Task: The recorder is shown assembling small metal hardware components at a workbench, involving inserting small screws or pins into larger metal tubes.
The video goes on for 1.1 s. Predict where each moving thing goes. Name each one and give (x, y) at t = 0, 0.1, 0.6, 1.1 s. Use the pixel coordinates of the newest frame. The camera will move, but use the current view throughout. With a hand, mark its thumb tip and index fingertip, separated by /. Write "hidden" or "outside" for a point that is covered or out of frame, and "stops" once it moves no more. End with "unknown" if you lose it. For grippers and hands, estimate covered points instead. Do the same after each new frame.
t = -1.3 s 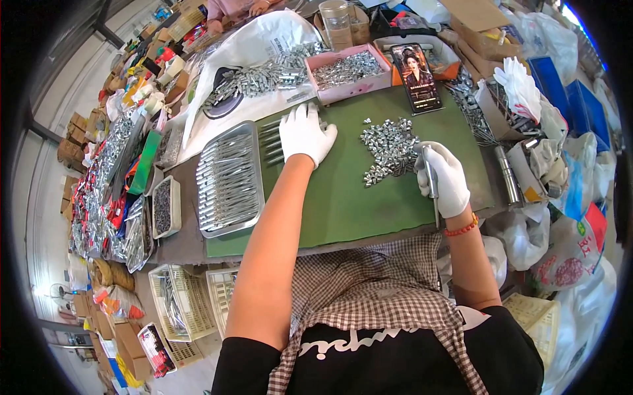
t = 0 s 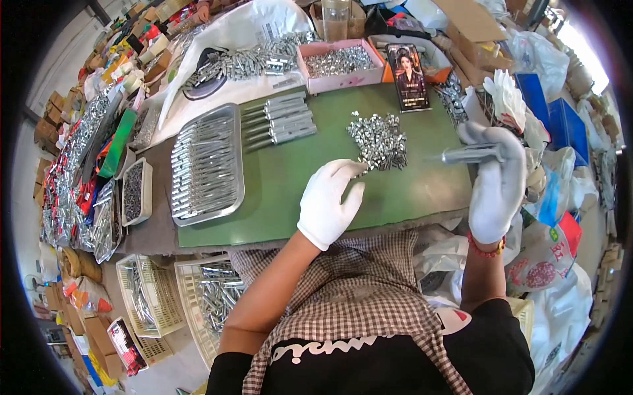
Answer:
silver metal tube with thin rod tip: (467, 155) (441, 158) (443, 152) (397, 176)
left hand: (358, 184)/(361, 168) (359, 189)/(361, 173) (349, 181)/(356, 168) (387, 193)/(389, 186)
right hand: (473, 153)/(473, 128) (465, 151)/(462, 130) (461, 129)/(453, 117) (418, 168)/(416, 154)

